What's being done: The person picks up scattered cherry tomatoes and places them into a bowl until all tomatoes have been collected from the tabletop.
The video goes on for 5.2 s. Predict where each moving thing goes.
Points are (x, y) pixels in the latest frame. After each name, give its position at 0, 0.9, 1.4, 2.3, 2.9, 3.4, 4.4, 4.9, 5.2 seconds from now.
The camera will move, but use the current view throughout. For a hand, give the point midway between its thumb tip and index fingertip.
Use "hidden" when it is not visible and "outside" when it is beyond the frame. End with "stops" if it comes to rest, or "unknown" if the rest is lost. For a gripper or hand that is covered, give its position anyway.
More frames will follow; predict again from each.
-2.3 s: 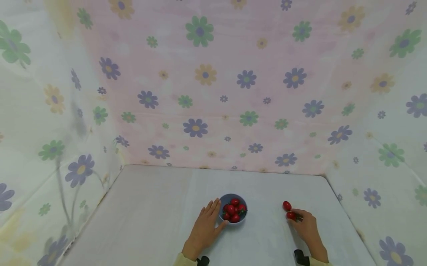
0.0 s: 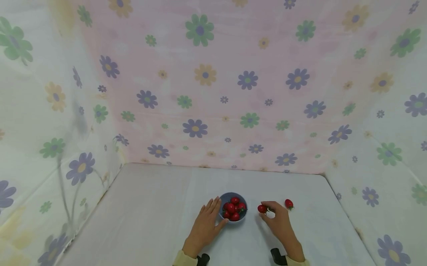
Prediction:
red cherry tomato: (262, 209) (248, 206) (241, 203) (231, 200) (225, 201) stops
right hand: (256, 208) (241, 205) (234, 203) (225, 200) (222, 200) (225, 201) (247, 212) (262, 213) (271, 211)

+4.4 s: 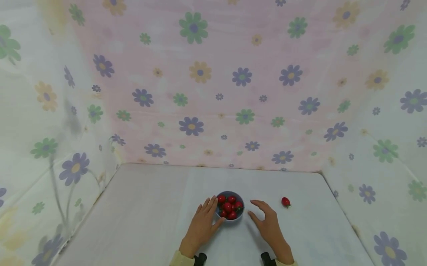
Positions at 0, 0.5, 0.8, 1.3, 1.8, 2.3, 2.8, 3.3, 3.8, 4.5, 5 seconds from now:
red cherry tomato: (286, 202) (286, 202) (286, 202) (286, 202) (286, 201) (286, 200) (284, 201) (282, 201) (277, 200) (258, 201) (245, 198)
right hand: (245, 207) (260, 208) (268, 206) (277, 199) (280, 197) (279, 200) (278, 201) (276, 201) (271, 200) (251, 201) (238, 198)

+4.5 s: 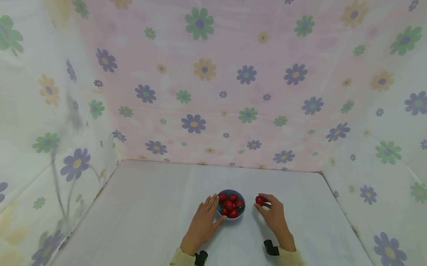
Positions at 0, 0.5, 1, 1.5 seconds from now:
red cherry tomato: (260, 200) (247, 197) (237, 197) (234, 197)
right hand: (252, 199) (239, 196) (230, 196) (227, 196)

